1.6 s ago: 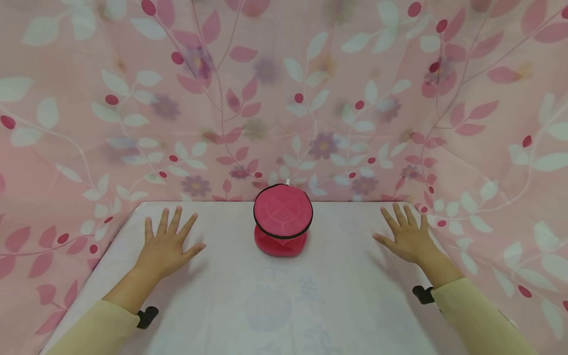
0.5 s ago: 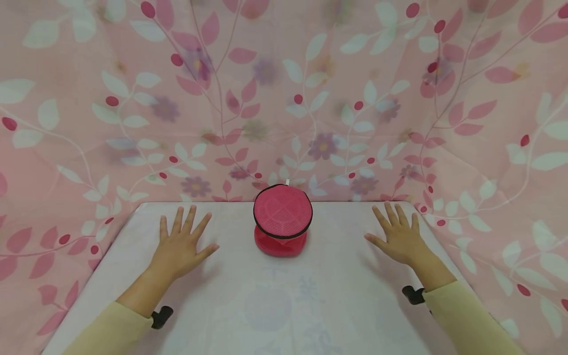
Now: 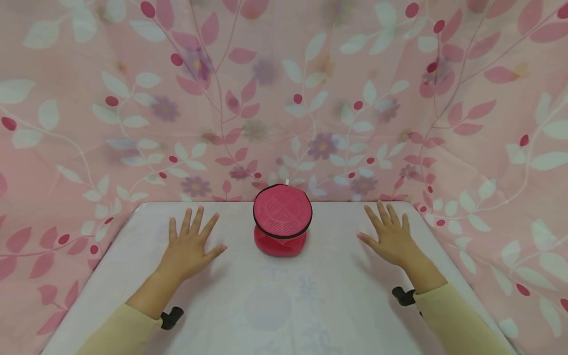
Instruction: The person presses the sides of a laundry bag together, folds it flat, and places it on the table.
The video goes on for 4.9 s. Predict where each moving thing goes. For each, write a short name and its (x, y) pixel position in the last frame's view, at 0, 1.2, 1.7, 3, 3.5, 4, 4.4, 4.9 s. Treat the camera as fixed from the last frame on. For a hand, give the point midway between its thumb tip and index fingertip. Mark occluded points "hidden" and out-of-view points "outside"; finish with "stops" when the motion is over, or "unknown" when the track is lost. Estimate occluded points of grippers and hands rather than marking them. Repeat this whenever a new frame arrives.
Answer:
left hand: (219, 231) (240, 222) (248, 216) (257, 207) (259, 207) (264, 209) stops
right hand: (362, 221) (337, 216) (324, 212) (304, 208) (300, 208) stops

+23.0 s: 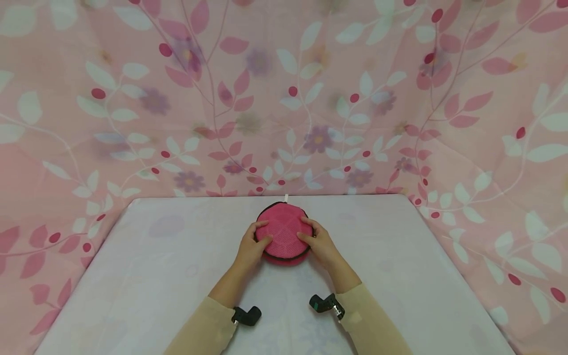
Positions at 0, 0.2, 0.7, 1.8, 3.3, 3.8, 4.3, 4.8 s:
left hand: (268, 229) (269, 230) (265, 228) (269, 230) (277, 238) (277, 243) unknown
right hand: (297, 226) (297, 227) (299, 226) (296, 227) (287, 238) (286, 241) unknown

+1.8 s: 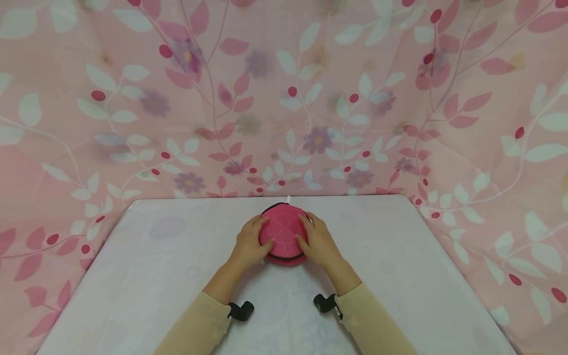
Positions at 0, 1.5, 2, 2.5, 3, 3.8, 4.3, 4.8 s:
left hand: (269, 230) (277, 238) (277, 243) unknown
right hand: (296, 226) (287, 238) (287, 241) unknown

